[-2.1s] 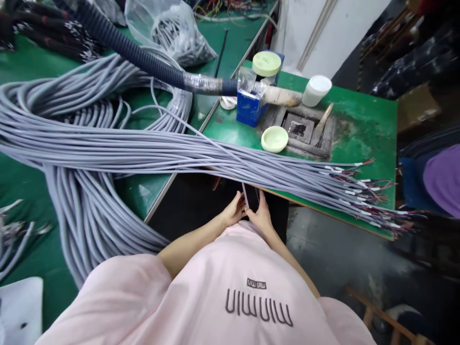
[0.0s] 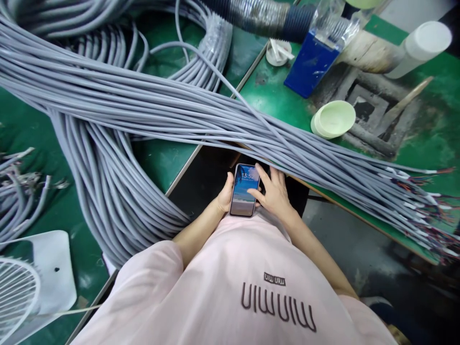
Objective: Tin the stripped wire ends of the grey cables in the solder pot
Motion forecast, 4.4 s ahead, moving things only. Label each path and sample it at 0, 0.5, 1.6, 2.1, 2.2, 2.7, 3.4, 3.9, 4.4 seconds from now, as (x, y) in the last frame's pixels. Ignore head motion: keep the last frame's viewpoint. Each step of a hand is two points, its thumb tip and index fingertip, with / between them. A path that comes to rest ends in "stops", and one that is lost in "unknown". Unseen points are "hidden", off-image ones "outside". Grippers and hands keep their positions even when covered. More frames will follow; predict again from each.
smartphone: (244, 190) (245, 189) (245, 189) (245, 189) (245, 189) (245, 189) (240, 184) (225, 168) (231, 167)
left hand: (228, 173)/(258, 182) (227, 172)/(259, 184) (230, 173)/(259, 179) (229, 172)/(258, 177) (229, 172)/(258, 177) (229, 172)/(258, 178) (221, 168)/(253, 177) (208, 157)/(231, 159) (220, 160)/(236, 159)
right hand: (248, 191)/(254, 168) (252, 204)/(255, 186) (247, 206)/(250, 186) (247, 205)/(249, 186) (246, 205)/(249, 186) (246, 205)/(249, 186) (254, 199)/(260, 177) (267, 207)/(272, 188) (263, 209)/(267, 193)

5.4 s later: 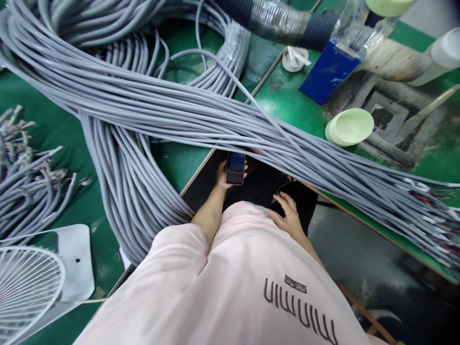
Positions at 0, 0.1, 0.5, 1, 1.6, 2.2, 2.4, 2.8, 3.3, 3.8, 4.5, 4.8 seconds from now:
grey cable with stripped ends: hidden hidden hidden hidden hidden hidden hidden hidden (416, 227) outside (348, 244) (348, 244)
right hand: (270, 211)/(273, 196) (270, 211)/(273, 196) (272, 211)/(275, 196) (272, 210)/(274, 197) (276, 213)/(279, 200) (272, 207)/(272, 194) (314, 223)/(303, 214) (355, 203)/(368, 186) (428, 237)/(438, 231) outside (385, 221)/(356, 217) (384, 217)/(352, 212)

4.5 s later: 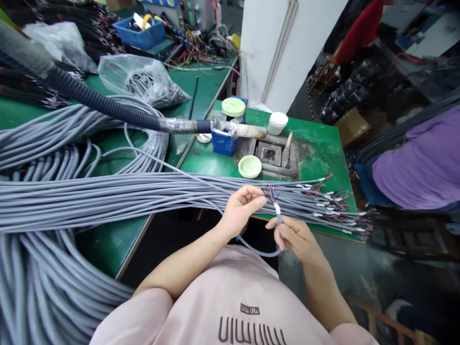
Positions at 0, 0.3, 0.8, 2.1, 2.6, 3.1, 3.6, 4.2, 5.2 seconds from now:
grey cable with stripped ends: (260, 253) (262, 253) (264, 248) (266, 245) (279, 211) (280, 209) (281, 205) (282, 192) (281, 190)
left hand: (268, 199)/(262, 197) (270, 199)/(266, 200) (270, 205)/(272, 203) (274, 201)/(270, 202) unknown
right hand: (277, 224)/(267, 228) (276, 221)/(265, 225) (271, 218)/(260, 217) (276, 200)/(274, 205) (257, 160)/(261, 165) (249, 166)/(252, 167) (252, 162)/(256, 164) (277, 149)/(279, 153) (275, 151)/(278, 153)

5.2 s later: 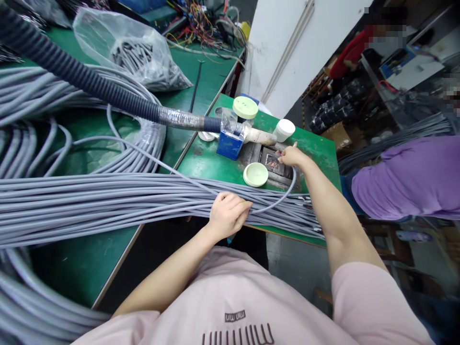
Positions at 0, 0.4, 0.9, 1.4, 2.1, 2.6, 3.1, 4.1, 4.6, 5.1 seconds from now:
grey cable with stripped ends: (282, 199) (282, 200) (289, 235) (281, 266) (276, 269) (270, 264) (280, 272) (270, 292) (264, 267) (268, 299)
left hand: (247, 208)/(253, 205) (247, 208)/(253, 205) (249, 207)/(253, 206) (286, 220)/(280, 207) (203, 227)/(202, 225) (191, 202)/(184, 197) (194, 210)/(187, 203) (296, 252)/(291, 243) (278, 218)/(281, 212) (284, 263)/(283, 268)
right hand: (281, 160)/(281, 162) (281, 160)/(282, 163) (298, 174)/(307, 184) (286, 209)/(283, 216) (296, 215)/(292, 219) (307, 228)/(307, 227) (319, 238)/(320, 237) (298, 254)/(294, 240) (284, 230)/(286, 206) (274, 237)/(273, 243)

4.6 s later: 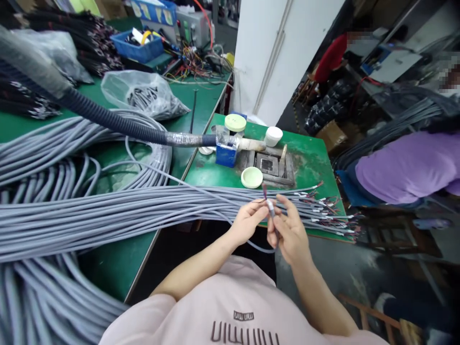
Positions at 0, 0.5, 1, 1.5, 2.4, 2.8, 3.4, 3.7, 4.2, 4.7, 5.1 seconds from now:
grey cable with stripped ends: (263, 250) (268, 275) (266, 264) (265, 261) (290, 211) (284, 209) (282, 208) (282, 207) (264, 179) (254, 181) (253, 181)
left hand: (269, 207)/(273, 203) (278, 244)/(281, 251) (275, 238)/(270, 242) (260, 216)/(263, 219) (223, 199)/(225, 197) stops
right hand: (275, 216)/(277, 198) (266, 222)/(268, 229) (271, 217)/(272, 223) (274, 212)/(270, 211) (276, 172)/(271, 171) (268, 171)/(264, 172) (264, 171)/(260, 174) (265, 168)/(262, 170) (281, 145)/(281, 150) (279, 147)/(278, 153) (278, 149)/(276, 153)

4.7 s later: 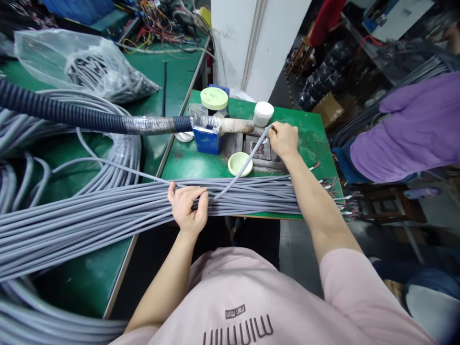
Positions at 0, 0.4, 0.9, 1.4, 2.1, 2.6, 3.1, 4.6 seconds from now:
grey cable with stripped ends: (243, 169) (243, 169) (277, 259) (261, 285) (259, 292) (257, 295) (257, 295) (258, 248)
left hand: (205, 193)/(207, 192) (206, 193)/(208, 191) (248, 211)/(252, 200) (268, 217)/(267, 223) (262, 220)/(260, 228) (262, 219)/(256, 232) (261, 221)/(255, 234) (253, 221)/(256, 210)
right hand: (269, 126)/(269, 134) (268, 129)/(267, 135) (296, 219)/(300, 209) (277, 238)/(275, 228) (275, 239)/(272, 230) (273, 239)/(268, 229) (274, 240)/(268, 230) (267, 243)/(261, 233)

